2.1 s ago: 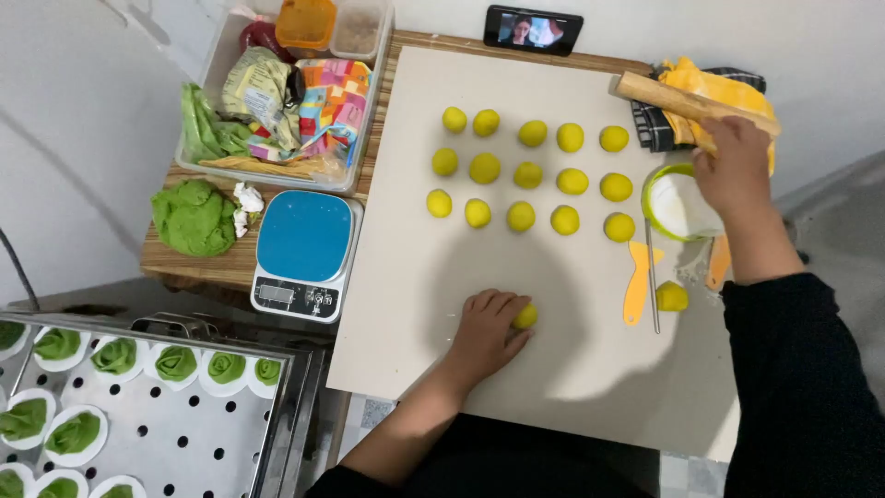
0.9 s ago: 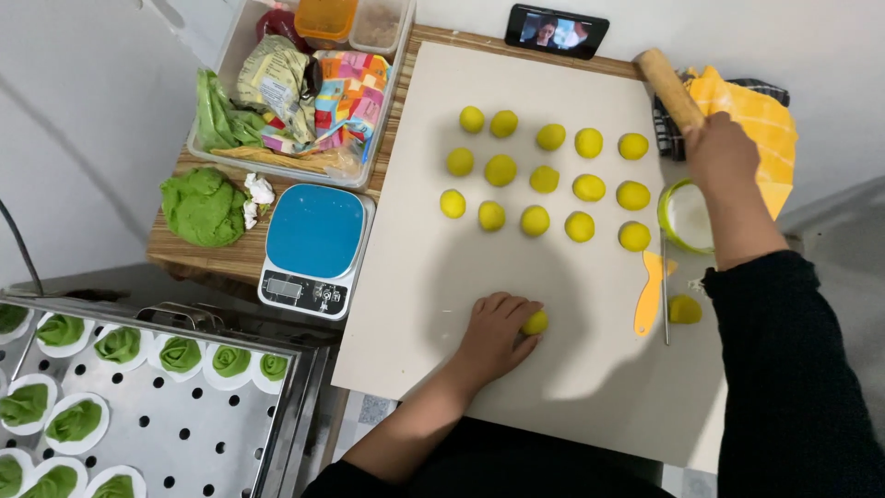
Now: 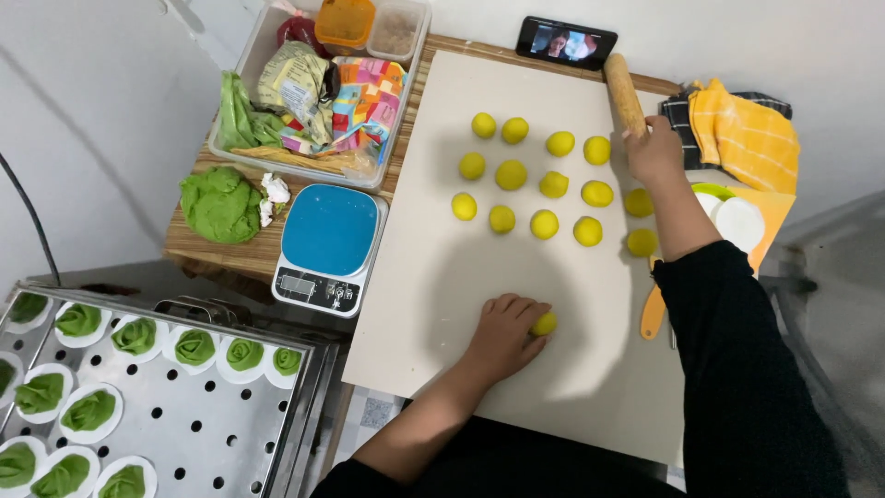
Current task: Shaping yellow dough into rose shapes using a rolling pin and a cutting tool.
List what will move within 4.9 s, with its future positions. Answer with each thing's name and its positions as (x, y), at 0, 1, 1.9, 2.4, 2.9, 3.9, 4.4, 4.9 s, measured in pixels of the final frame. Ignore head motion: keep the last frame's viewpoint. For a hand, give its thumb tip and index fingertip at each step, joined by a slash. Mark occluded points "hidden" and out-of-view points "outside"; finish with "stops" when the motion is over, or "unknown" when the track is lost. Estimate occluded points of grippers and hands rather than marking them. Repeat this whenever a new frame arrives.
wooden rolling pin: (633, 118) (547, 328) (548, 348) (548, 312) (547, 323) (555, 324) (551, 312) (548, 350)
left hand: (544, 338)/(547, 308) (526, 286)/(507, 254) (530, 328)/(517, 286) (546, 280)/(515, 229) (540, 299)/(510, 247) (536, 305)/(520, 258) (550, 292)/(522, 236) (546, 352)/(520, 294)
right hand: (628, 132)/(648, 122) (575, 312)/(584, 296) (570, 349)/(584, 313) (576, 288)/(582, 250) (571, 307)/(577, 280) (591, 315)/(599, 300) (580, 296)/(580, 265) (569, 357)/(588, 319)

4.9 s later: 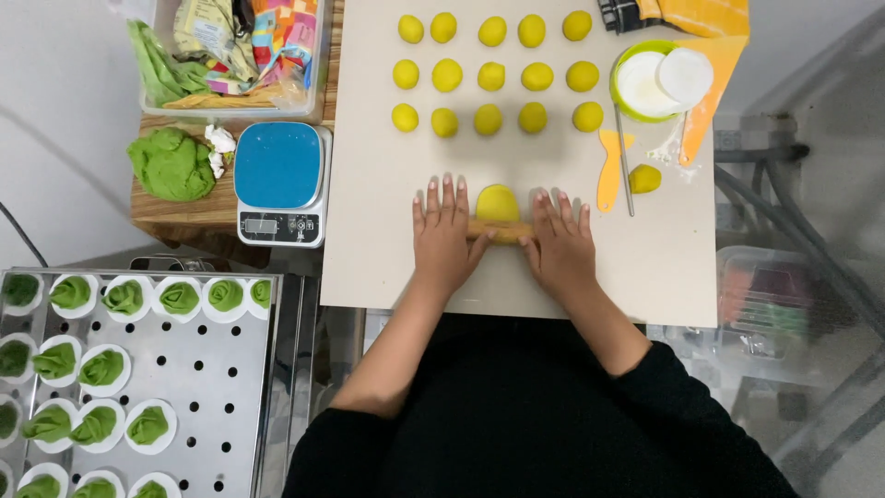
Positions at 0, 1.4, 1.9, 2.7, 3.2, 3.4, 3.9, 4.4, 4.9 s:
wooden rolling pin: (501, 232) (515, 217) (590, 183) (554, 193) (549, 198) (554, 197) (541, 201) (491, 219) (484, 204)
yellow dough piece: (498, 212) (498, 212) (498, 219) (511, 232) (512, 229) (515, 227) (489, 215) stops
left hand: (496, 233)/(463, 183) (461, 204)/(420, 170) (502, 199)/(501, 192) (498, 260)/(481, 211) (496, 238)/(470, 200) (497, 230)/(484, 186) (484, 237)/(462, 196) (438, 212)/(419, 179) (460, 159)/(428, 130)
right hand: (522, 235)/(537, 198) (547, 247)/(559, 225) (581, 229)/(599, 213) (561, 235)/(584, 216) (556, 235)/(578, 216) (560, 236)/(581, 216) (551, 237)/(573, 216) (529, 233)/(529, 208) (519, 177)/(527, 154)

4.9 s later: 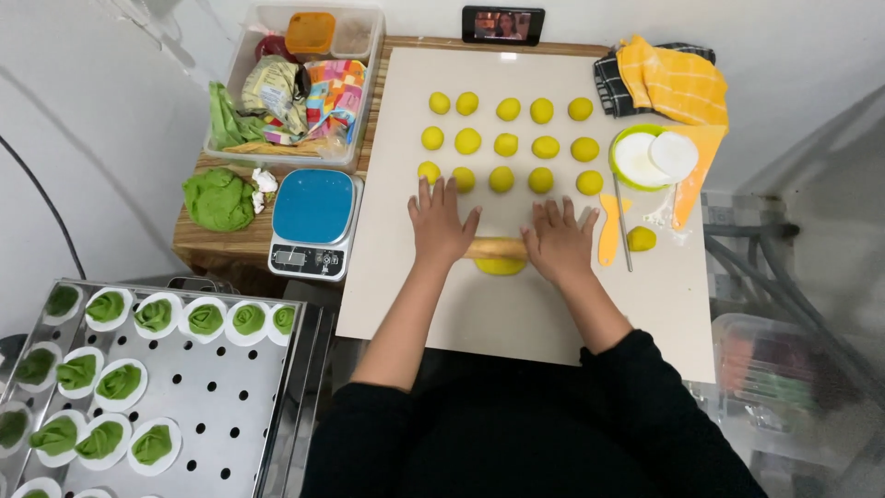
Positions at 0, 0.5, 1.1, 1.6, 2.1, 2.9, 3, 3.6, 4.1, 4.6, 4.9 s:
wooden rolling pin: (498, 249) (497, 260) (500, 255) (498, 240) (502, 268) (500, 237) (501, 241) (502, 269) (505, 231) (501, 264) (500, 264)
left hand: (480, 207)/(453, 182) (475, 229)/(449, 203) (485, 228)/(452, 189) (480, 203)/(443, 167) (486, 256)/(455, 218) (484, 202)/(446, 166) (486, 210)/(447, 173) (492, 272)/(458, 231) (491, 199)/(451, 160) (494, 259)/(456, 222) (494, 263)/(457, 224)
right hand: (531, 227)/(538, 208) (525, 249)/(536, 225) (530, 235)/(538, 210) (533, 218)/(542, 182) (529, 261)/(542, 231) (531, 210)/(544, 177) (530, 217)/(542, 186) (529, 270)/(546, 239) (533, 204)/(549, 167) (534, 260)/(544, 230) (529, 262)/(546, 232)

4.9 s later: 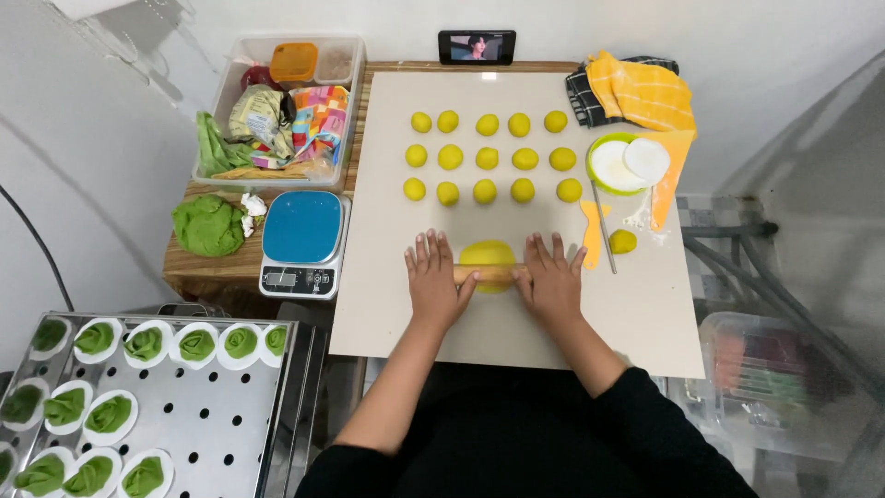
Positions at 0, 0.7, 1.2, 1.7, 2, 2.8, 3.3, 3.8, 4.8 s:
wooden rolling pin: (487, 274) (489, 250) (490, 282) (489, 239) (489, 255) (489, 254) (488, 264) (487, 268) (488, 282)
left hand: (480, 273)/(443, 238) (480, 232)/(440, 194) (483, 301)/(447, 258) (482, 213)/(443, 176) (485, 241)/(446, 211) (477, 237)/(445, 207) (480, 268)/(449, 235) (484, 279)/(448, 239) (485, 313)/(452, 269)
right hand: (515, 270)/(529, 241) (515, 228)/(525, 196) (513, 291)/(531, 258) (515, 208)/(527, 176) (513, 240)/(523, 216) (518, 229)/(522, 205) (514, 258)/(524, 231) (511, 264)/(522, 234) (507, 298)/(520, 260)

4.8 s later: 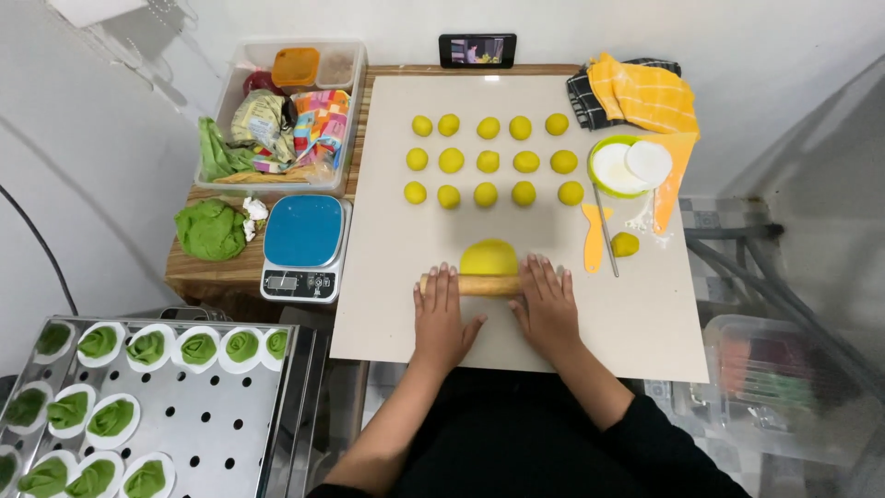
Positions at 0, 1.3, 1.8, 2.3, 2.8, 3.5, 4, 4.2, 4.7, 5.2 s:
wooden rolling pin: (489, 285) (486, 267) (487, 256) (529, 262) (612, 257) stops
left hand: (487, 316)/(453, 272) (488, 287)/(452, 244) (480, 255)/(452, 222) (467, 268)/(454, 242) (498, 244)/(494, 240) (468, 278)/(437, 246) (472, 298)/(444, 259) (473, 300)/(449, 259) (481, 297)/(456, 247) (491, 303)/(461, 255)
right hand: (508, 301)/(522, 263) (503, 262)/(516, 233) (502, 243)/(513, 215) (549, 292)/(560, 271) (622, 281)/(605, 274) (609, 281)/(608, 268) stops

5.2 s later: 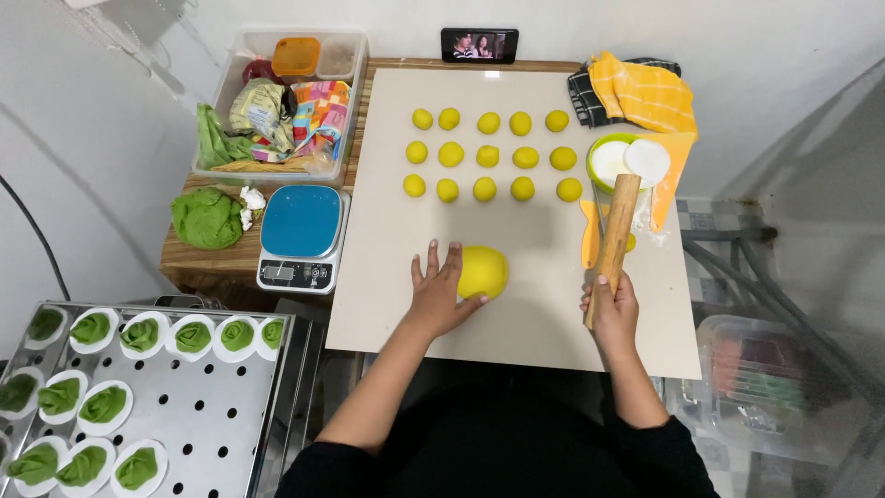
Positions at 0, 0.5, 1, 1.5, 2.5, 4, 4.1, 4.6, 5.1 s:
wooden rolling pin: (611, 252) (610, 252) (613, 251) (613, 251) (612, 250) (614, 250) (614, 250) (578, 243) (475, 246)
left hand: (488, 296)/(458, 248) (465, 274)/(451, 256) (468, 256)/(461, 248) (495, 257)/(497, 246) (454, 272)/(440, 247) (481, 289)/(436, 251) (476, 287)/(431, 247) (449, 257)/(413, 222) (436, 217)/(423, 192)
right hand: (605, 278)/(604, 264) (604, 278)/(603, 266) (604, 278)/(605, 265) (605, 277)/(606, 264) (605, 277)/(604, 264) (606, 279)/(605, 266) (605, 279)/(606, 266) (574, 275)/(585, 254) (492, 244)/(498, 214)

